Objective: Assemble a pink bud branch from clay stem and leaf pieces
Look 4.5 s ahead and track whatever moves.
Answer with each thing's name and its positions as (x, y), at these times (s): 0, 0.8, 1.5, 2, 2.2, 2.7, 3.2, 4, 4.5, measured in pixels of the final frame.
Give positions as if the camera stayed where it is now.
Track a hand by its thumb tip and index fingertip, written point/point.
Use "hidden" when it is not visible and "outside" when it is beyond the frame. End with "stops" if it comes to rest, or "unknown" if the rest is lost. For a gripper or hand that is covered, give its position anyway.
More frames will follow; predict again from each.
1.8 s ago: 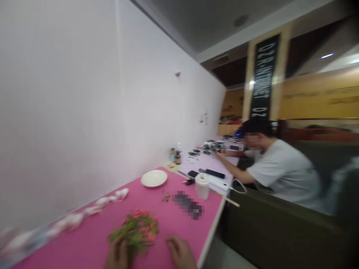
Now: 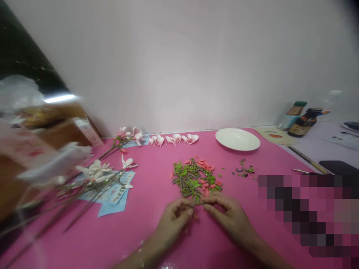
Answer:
brown branch stem: (195, 205) (194, 208) (194, 209) (195, 210) (192, 211) (192, 214) (196, 212) (197, 216) (197, 218)
left hand: (195, 209)/(193, 208) (192, 209)/(192, 214) (192, 210)/(194, 216) (193, 211)/(192, 217) (191, 209)/(191, 215) (194, 212)/(192, 218) (194, 212)/(190, 220) (194, 217)/(193, 225) (194, 221)/(195, 226)
right hand: (205, 204)/(200, 203) (205, 204)/(204, 213) (205, 205)/(204, 213) (205, 210)/(203, 214) (202, 214)/(200, 217) (200, 219)/(203, 222) (205, 211)/(206, 215) (203, 211)/(205, 218) (204, 215)/(204, 221)

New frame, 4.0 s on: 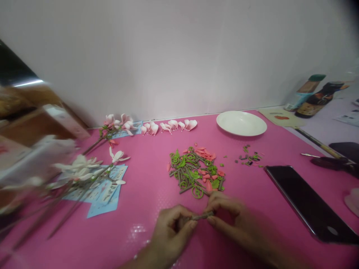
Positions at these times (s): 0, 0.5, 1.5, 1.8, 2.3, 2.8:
left hand: (196, 219)/(194, 225) (195, 222)/(196, 225) (197, 224)/(197, 231) (199, 225)/(198, 231) (197, 221)/(199, 226) (198, 221)/(204, 220)
right hand: (207, 214)/(208, 220) (208, 217)/(208, 224) (207, 224)/(210, 227) (205, 225)/(207, 226) (204, 218)/(206, 219) (205, 220)/(203, 217)

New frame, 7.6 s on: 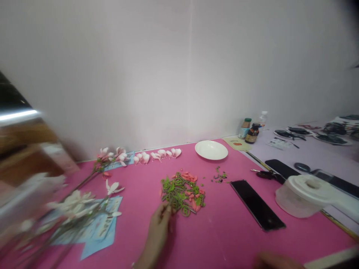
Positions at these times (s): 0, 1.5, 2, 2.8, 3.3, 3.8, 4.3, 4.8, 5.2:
brown branch stem: (168, 208) (181, 215) (181, 217) (182, 219) (182, 222) (184, 222) (190, 228) stops
short brown stem segment: hidden (191, 200) (191, 207) (189, 215) (189, 217) (192, 211) (194, 213) (195, 212) (197, 211)
left hand: (173, 206)/(174, 210) (183, 217)/(185, 215) (181, 217)/(185, 218) (182, 219)/(185, 223) (183, 221)/(186, 226) (180, 217)/(190, 227) (188, 235)/(194, 231) (187, 232)/(194, 230) (190, 239)/(191, 229)

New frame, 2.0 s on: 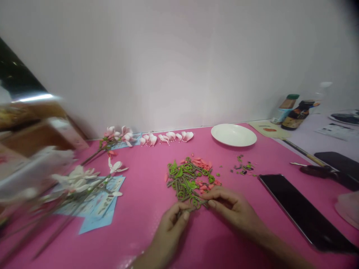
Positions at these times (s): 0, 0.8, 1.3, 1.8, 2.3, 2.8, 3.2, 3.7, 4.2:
brown branch stem: (190, 210) (190, 214) (190, 217) (193, 218) (201, 228) (202, 228) (204, 225) (195, 212) (200, 221)
short brown stem segment: (203, 200) (200, 210) (200, 213) (205, 206) (208, 210) (209, 208) (213, 208) (208, 203) (213, 215)
left hand: (189, 211)/(194, 211) (190, 213)/(194, 218) (191, 216)/(195, 222) (187, 211)/(200, 225) (198, 237)/(207, 232) (197, 235)/(206, 231) (201, 245)/(202, 229) (189, 216)/(194, 222) (193, 222)/(187, 237)
right hand: (209, 201)/(203, 201) (206, 208)/(199, 209) (204, 213)/(198, 213) (209, 198)/(211, 206) (212, 198)/(215, 207) (214, 197)/(213, 204) (216, 199)/(211, 203) (214, 197)/(220, 207) (215, 199)/(227, 223)

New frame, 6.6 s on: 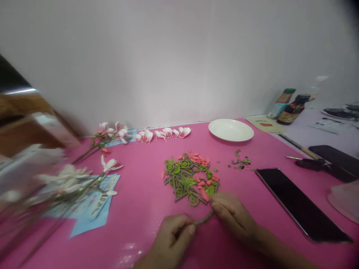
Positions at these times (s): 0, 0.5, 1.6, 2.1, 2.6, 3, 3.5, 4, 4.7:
brown branch stem: (200, 222) (200, 220) (189, 212) (184, 214) (185, 216) (184, 218) (177, 209) stops
left hand: (195, 225)/(192, 241) (199, 225)/(200, 229) (190, 216)/(189, 219) (186, 210)/(184, 210) (186, 209)/(184, 207) (186, 208)/(184, 205) (177, 198)/(176, 195) stops
right hand: (212, 203)/(223, 220) (210, 201)/(221, 219) (220, 259)/(214, 248) unknown

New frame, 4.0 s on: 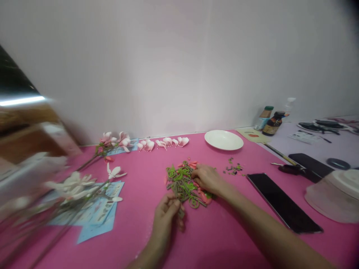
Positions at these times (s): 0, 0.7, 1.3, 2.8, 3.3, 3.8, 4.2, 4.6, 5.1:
brown branch stem: (181, 211) (181, 209) (180, 211) (174, 207) (174, 206) (173, 206) (173, 206) (173, 206) (170, 204)
left hand: (180, 199)/(179, 198) (180, 199)/(178, 199) (179, 198)/(178, 198) (172, 196)/(172, 197) (170, 195)/(170, 198) (170, 195)/(170, 198) (169, 194)/(170, 197) (169, 194)/(170, 197) (166, 193)/(167, 196)
right hand: (197, 177)/(193, 180) (196, 172)/(191, 174) (198, 174)/(197, 177) (191, 172)/(195, 179) (188, 169)/(191, 176) (183, 167)/(185, 172) (184, 165)/(182, 169) (180, 175)/(178, 176) (187, 168)/(186, 170)

